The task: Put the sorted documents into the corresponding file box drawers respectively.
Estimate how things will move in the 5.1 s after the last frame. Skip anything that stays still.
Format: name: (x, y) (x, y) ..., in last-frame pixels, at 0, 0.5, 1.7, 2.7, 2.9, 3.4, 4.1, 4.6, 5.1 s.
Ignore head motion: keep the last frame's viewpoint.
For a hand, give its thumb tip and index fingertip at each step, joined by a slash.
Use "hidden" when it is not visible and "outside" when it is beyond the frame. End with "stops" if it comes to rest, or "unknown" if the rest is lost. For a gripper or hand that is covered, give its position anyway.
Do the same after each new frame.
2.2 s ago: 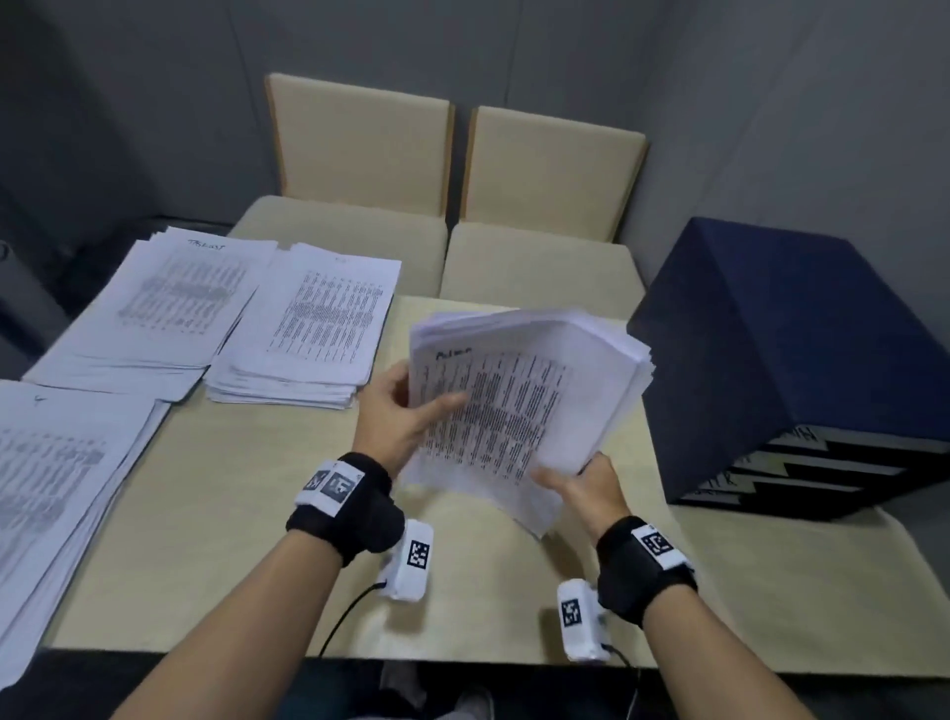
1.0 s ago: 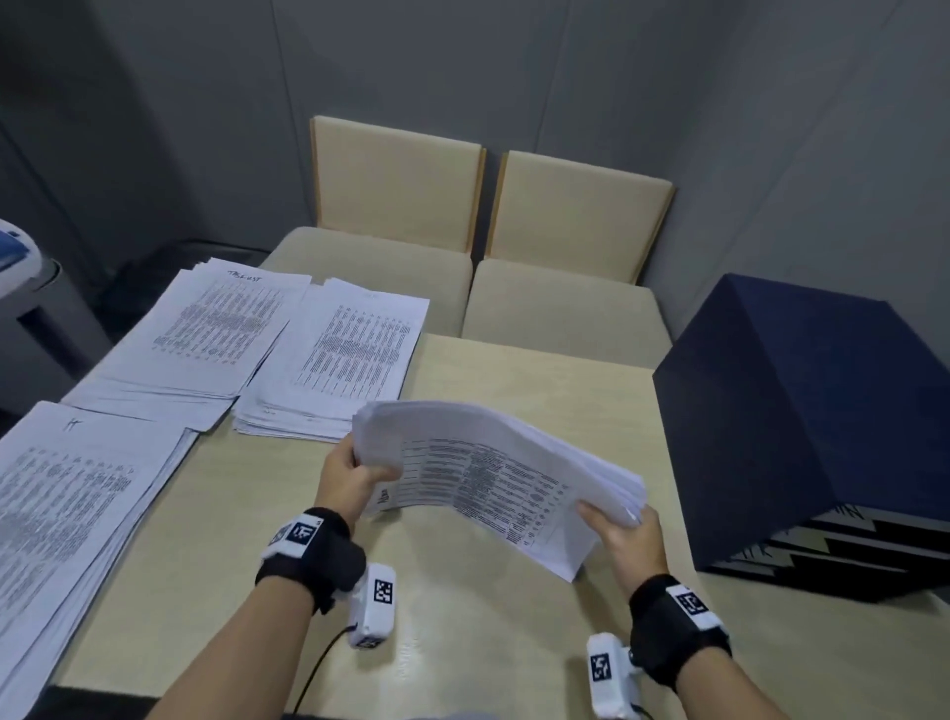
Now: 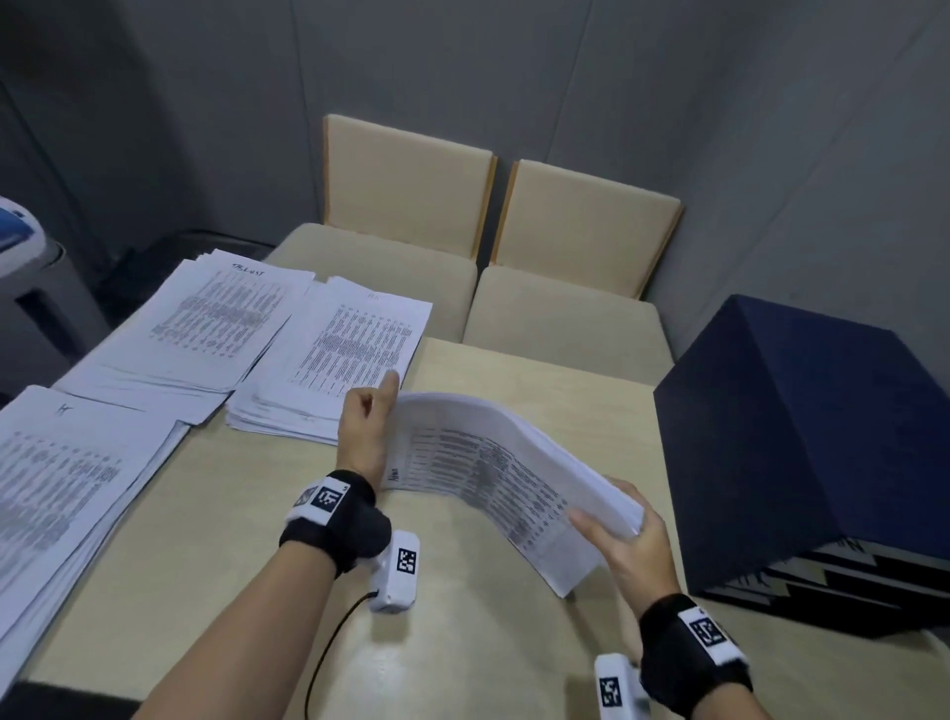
paper stack marked Admin: (502, 478) (499, 476) (674, 648) outside outside outside hidden hidden hidden
left hand: (386, 368)/(391, 401) (389, 377)/(392, 391) (514, 523)/(524, 530) outside (839, 685)/(836, 717) outside/(832, 716) unknown
right hand: (575, 518)/(590, 489) (588, 512)/(630, 447) (814, 675)/(779, 646) outside outside outside unknown

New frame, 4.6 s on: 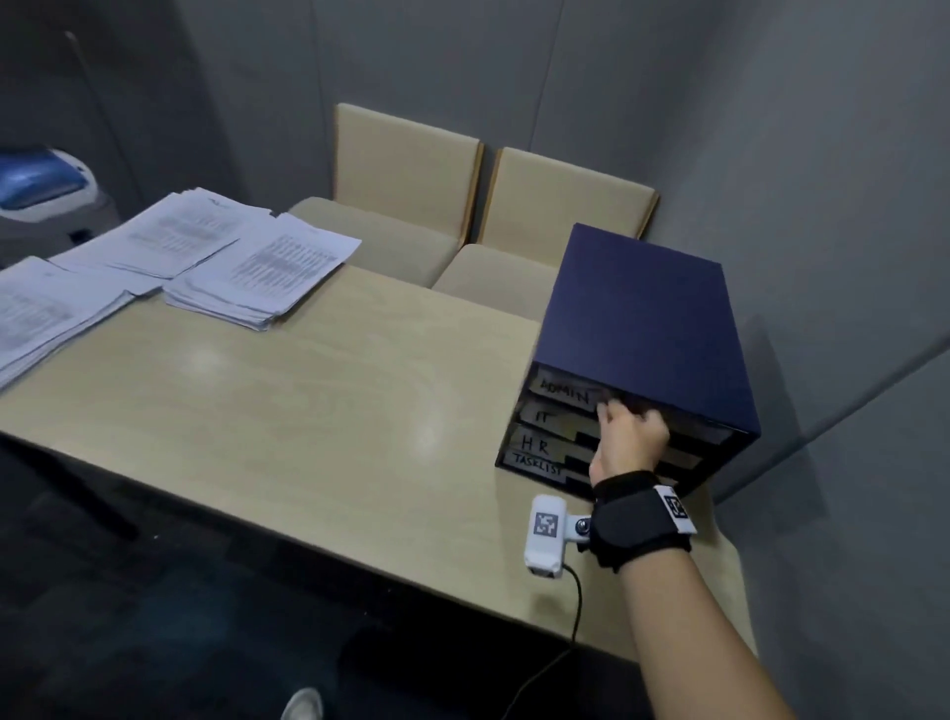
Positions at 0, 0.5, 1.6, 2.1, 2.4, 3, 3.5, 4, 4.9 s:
paper stack marked HR: (267, 269) (267, 269) (276, 269) (289, 282) (266, 266) (211, 278) (224, 256) (238, 296) (249, 255)

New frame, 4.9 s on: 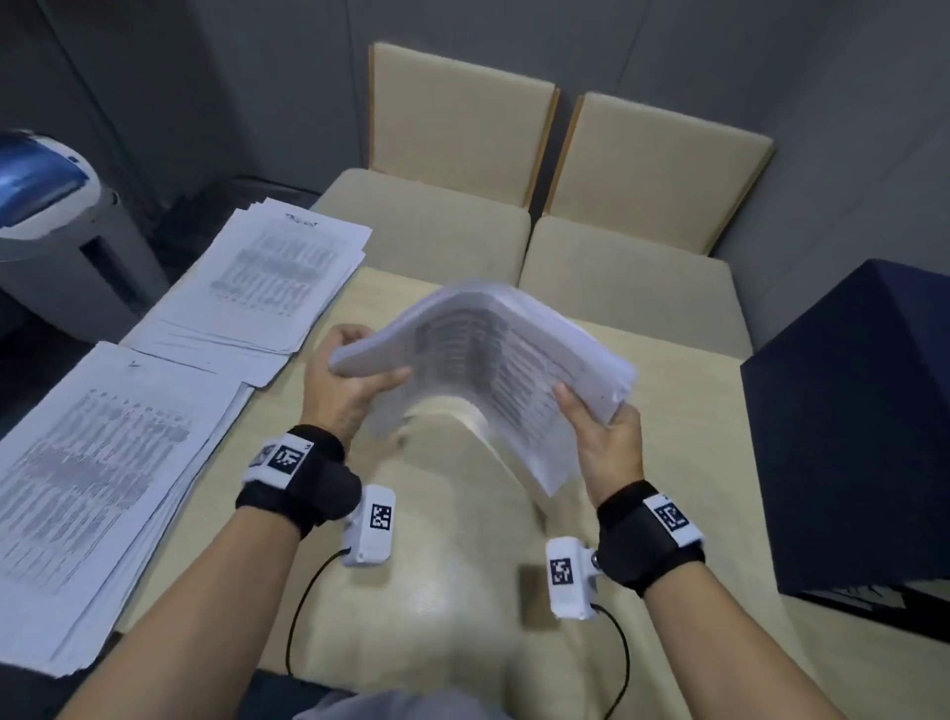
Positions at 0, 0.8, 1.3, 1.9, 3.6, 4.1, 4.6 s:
paper stack marked HR: (478, 371) (513, 387) (670, 512) outside hidden hidden hidden
left hand: (414, 375)/(375, 344) (433, 363)/(436, 359) (555, 459)/(549, 467) (711, 669)/(711, 706) unknown
right hand: (559, 390)/(561, 385) (606, 425)/(600, 420) (822, 572)/(792, 544) outside unknown

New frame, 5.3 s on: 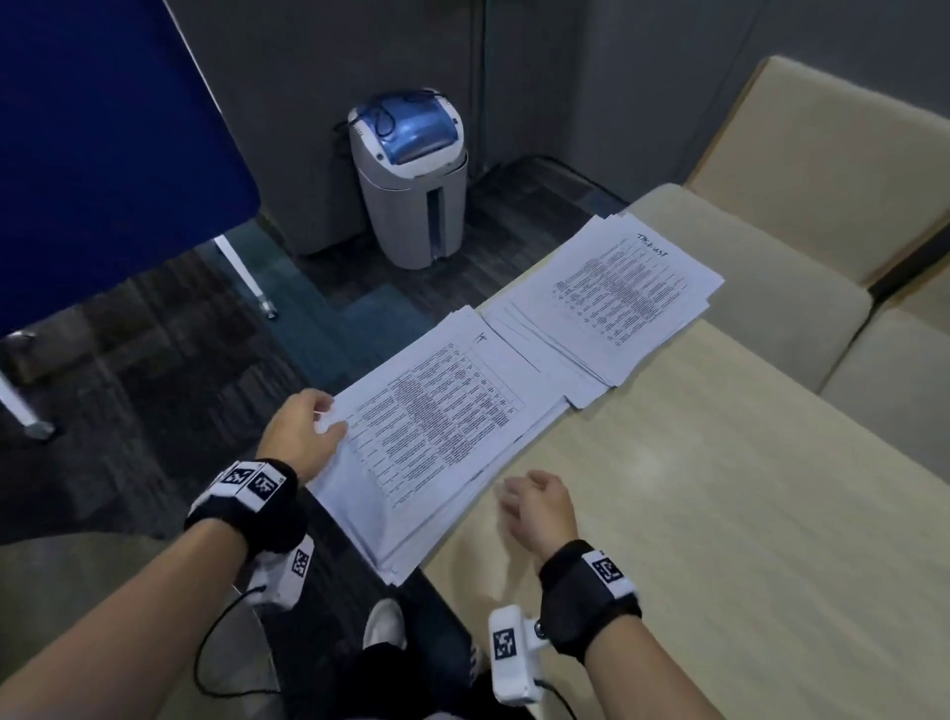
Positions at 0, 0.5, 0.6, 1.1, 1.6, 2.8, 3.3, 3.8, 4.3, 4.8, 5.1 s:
paper stack marked IT: (430, 430) (437, 452) (433, 461) (541, 526) (921, 609) outside outside outside outside outside outside
left hand: (344, 425)/(330, 405) (388, 403)/(370, 390) (394, 405)/(379, 399) (512, 485)/(494, 456) (908, 630)/(850, 513) outside outside outside outside outside outside/(926, 513)
right hand: (500, 478)/(519, 475) (478, 439)/(491, 463) (478, 446)/(497, 470) (601, 560)/(614, 528) outside outside outside outside outside outside outside

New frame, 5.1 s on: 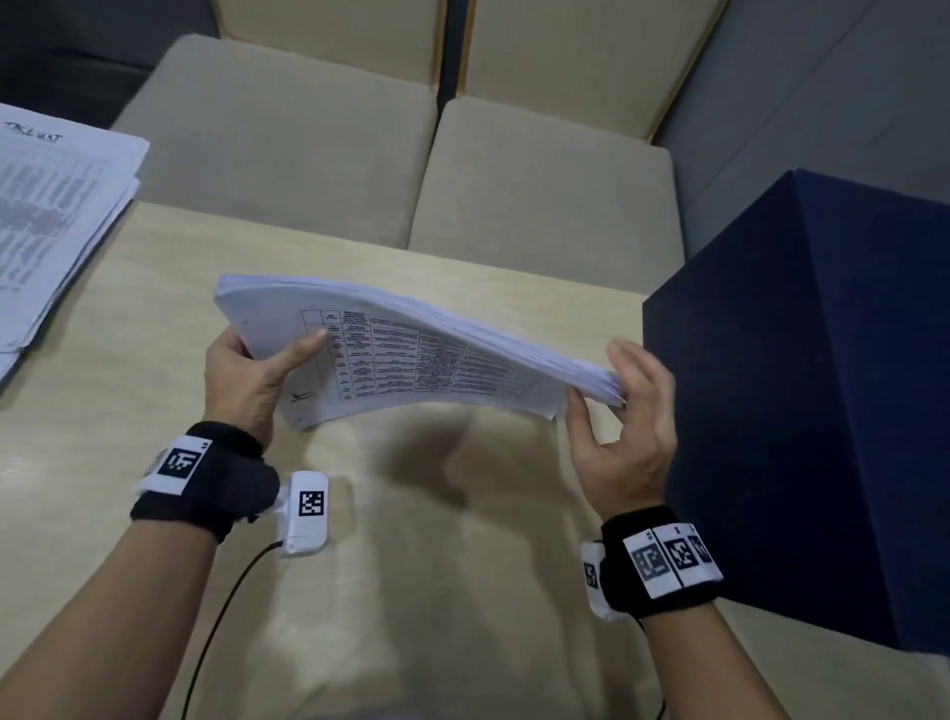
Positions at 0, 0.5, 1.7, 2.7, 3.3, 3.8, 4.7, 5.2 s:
paper stack marked IT: (420, 353) (414, 329) (398, 303) (467, 571) outside outside outside hidden
left hand: (324, 336)/(301, 313) (305, 322)/(287, 299) (274, 293)/(256, 259) (305, 508)/(328, 519) outside outside outside unknown
right hand: (585, 386)/(613, 347) (565, 341)/(568, 331) (540, 317)/(564, 297) (603, 617)/(592, 562) outside outside outside unknown

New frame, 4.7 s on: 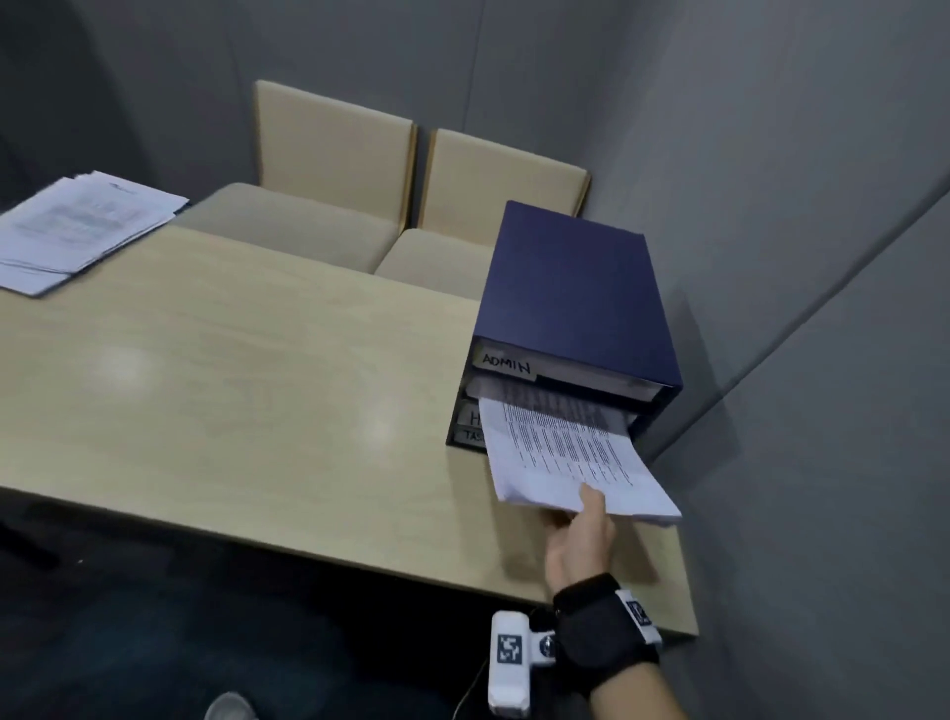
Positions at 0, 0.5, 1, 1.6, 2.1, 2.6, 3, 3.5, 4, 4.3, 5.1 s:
paper stack marked Task List: (77, 227) (77, 227) (77, 227) (77, 227) (72, 225) (67, 241) (26, 270) (49, 132) (151, 223) (173, 244) (160, 218)

